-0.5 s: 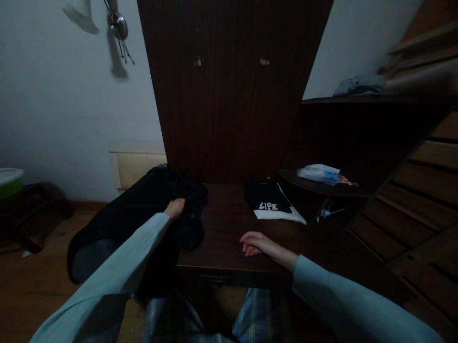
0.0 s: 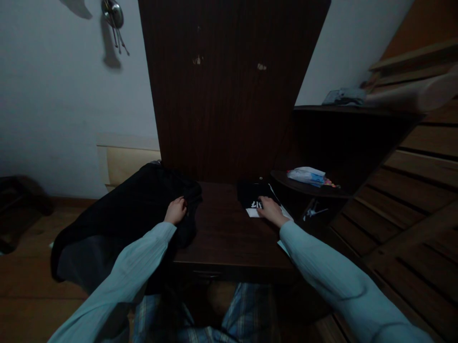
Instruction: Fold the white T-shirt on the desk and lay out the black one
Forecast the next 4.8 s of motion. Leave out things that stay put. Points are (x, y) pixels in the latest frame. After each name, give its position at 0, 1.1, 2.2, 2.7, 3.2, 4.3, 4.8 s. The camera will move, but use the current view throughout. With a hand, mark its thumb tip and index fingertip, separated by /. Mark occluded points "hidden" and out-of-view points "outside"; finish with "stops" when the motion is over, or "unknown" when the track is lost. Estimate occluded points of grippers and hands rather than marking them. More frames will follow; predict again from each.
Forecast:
black printed LIFE T-shirt: (255, 195) (255, 198) (255, 199) (252, 201) (246, 201) (250, 199) (246, 203)
left hand: (184, 208)/(186, 206) (183, 208)/(185, 206) (183, 207)/(185, 206) (183, 207)/(185, 206) (183, 207)/(185, 206) (196, 208)/(197, 207) (197, 211)/(200, 210)
right hand: (259, 209)/(258, 203) (265, 199)/(260, 198) (244, 204)/(240, 205) (255, 204)/(255, 202) (241, 208)/(237, 208) (246, 203)/(247, 202) (236, 213)/(235, 209)

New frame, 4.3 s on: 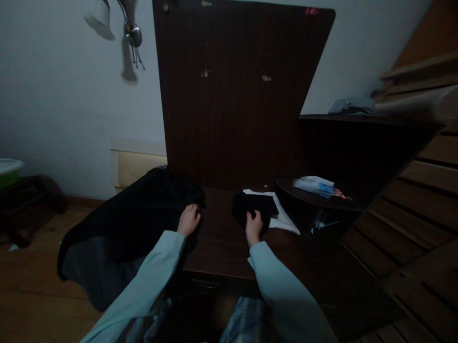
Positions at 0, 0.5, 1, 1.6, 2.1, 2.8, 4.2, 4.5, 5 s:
black printed LIFE T-shirt: (253, 208) (248, 211) (227, 217) (227, 218) (226, 224) (224, 225) (212, 226) stops
left hand: (197, 214)/(199, 213) (199, 217)/(202, 216) (198, 217)/(202, 213) (203, 208)/(201, 202) (210, 221)/(209, 209) (198, 209)/(199, 212) (174, 204)/(179, 197) stops
right hand: (249, 212)/(250, 211) (237, 222)/(237, 217) (227, 223)/(226, 232) (221, 229)/(219, 225) (223, 231)/(225, 242) (234, 223)/(235, 236) (233, 226)/(227, 217) (226, 234)/(216, 236) (244, 216)/(241, 213)

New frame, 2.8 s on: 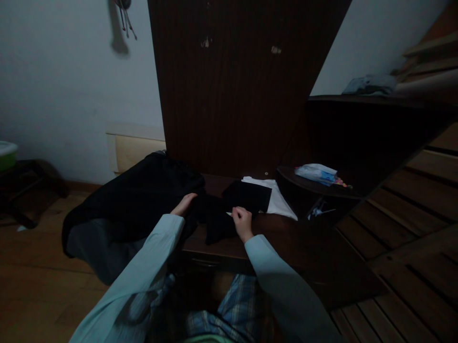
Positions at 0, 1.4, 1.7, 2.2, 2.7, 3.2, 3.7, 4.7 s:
black printed LIFE T-shirt: (223, 210) (212, 211) (209, 211) (212, 211) (217, 210) (216, 210) (220, 208) (226, 205)
left hand: (197, 194)/(199, 197) (173, 189)/(178, 182) (173, 189)/(177, 183) (172, 189)/(176, 183) (173, 188)/(178, 182) (173, 189)/(178, 182) (172, 189)/(175, 184) (172, 189)/(174, 187)
right hand: (233, 208)/(235, 220) (233, 211)/(227, 203) (225, 219)/(216, 220) (244, 201)/(241, 198) (268, 194)/(266, 192) (234, 215)/(223, 207) (247, 210)/(243, 207) (228, 222)/(231, 222)

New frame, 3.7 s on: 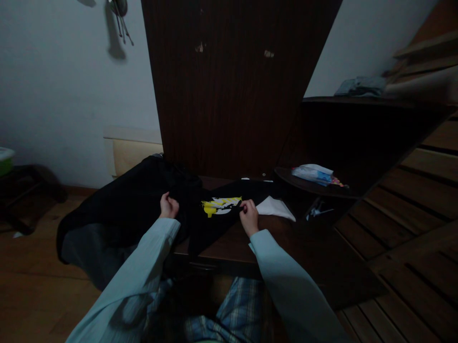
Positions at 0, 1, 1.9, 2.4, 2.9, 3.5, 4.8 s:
black printed LIFE T-shirt: (218, 211) (224, 208) (228, 205) (235, 209) (238, 211) (230, 210) (240, 204)
left hand: (169, 192)/(172, 187) (169, 192)/(171, 190) (188, 202)/(191, 196) (171, 191)/(175, 196) unknown
right hand: (244, 212)/(240, 209) (225, 224)/(228, 224) (269, 204)/(267, 206) (299, 215)/(293, 215) (308, 213)/(307, 214) (251, 222)/(249, 223) (276, 221)/(276, 221)

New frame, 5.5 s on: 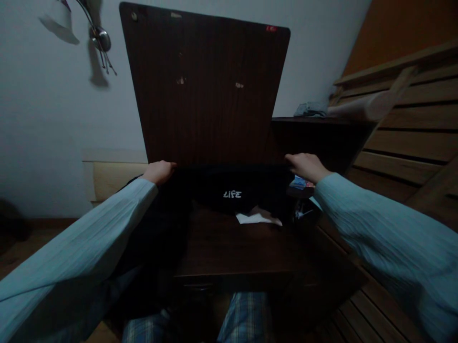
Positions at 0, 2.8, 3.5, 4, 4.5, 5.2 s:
black printed LIFE T-shirt: (229, 189) (97, 191) (117, 236) (108, 242) stops
white T-shirt: (258, 218) (258, 218) (258, 218) (251, 203) (231, 208) (220, 211)
left hand: (173, 172)/(174, 171) (179, 148)/(178, 146) (191, 214)/(192, 207) (187, 212)/(191, 207) (190, 215)/(194, 214) (191, 214)/(194, 212)
right hand: (288, 168)/(286, 165) (109, 279)/(109, 275) (247, 221)/(247, 212) (249, 215)/(248, 211) (236, 212)/(232, 214) unknown

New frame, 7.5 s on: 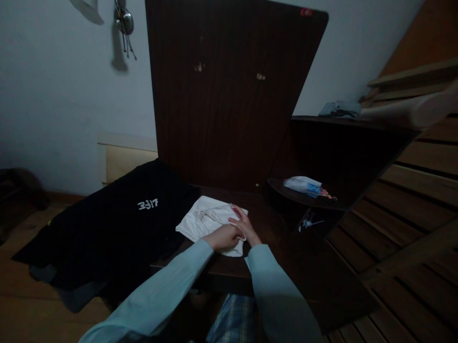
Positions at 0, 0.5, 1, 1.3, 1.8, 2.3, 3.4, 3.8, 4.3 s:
white T-shirt: (212, 222) (220, 224) (220, 224) (218, 224) (217, 224) (217, 227) (216, 226) (224, 229) (251, 184)
left hand: (237, 240)/(247, 243) (218, 224)/(219, 226) (216, 253)/(218, 226) (214, 248)/(216, 225) (208, 246)/(216, 229) (204, 238)/(214, 229) (202, 227)/(201, 238) (215, 250)/(211, 244) (191, 169)/(188, 170)

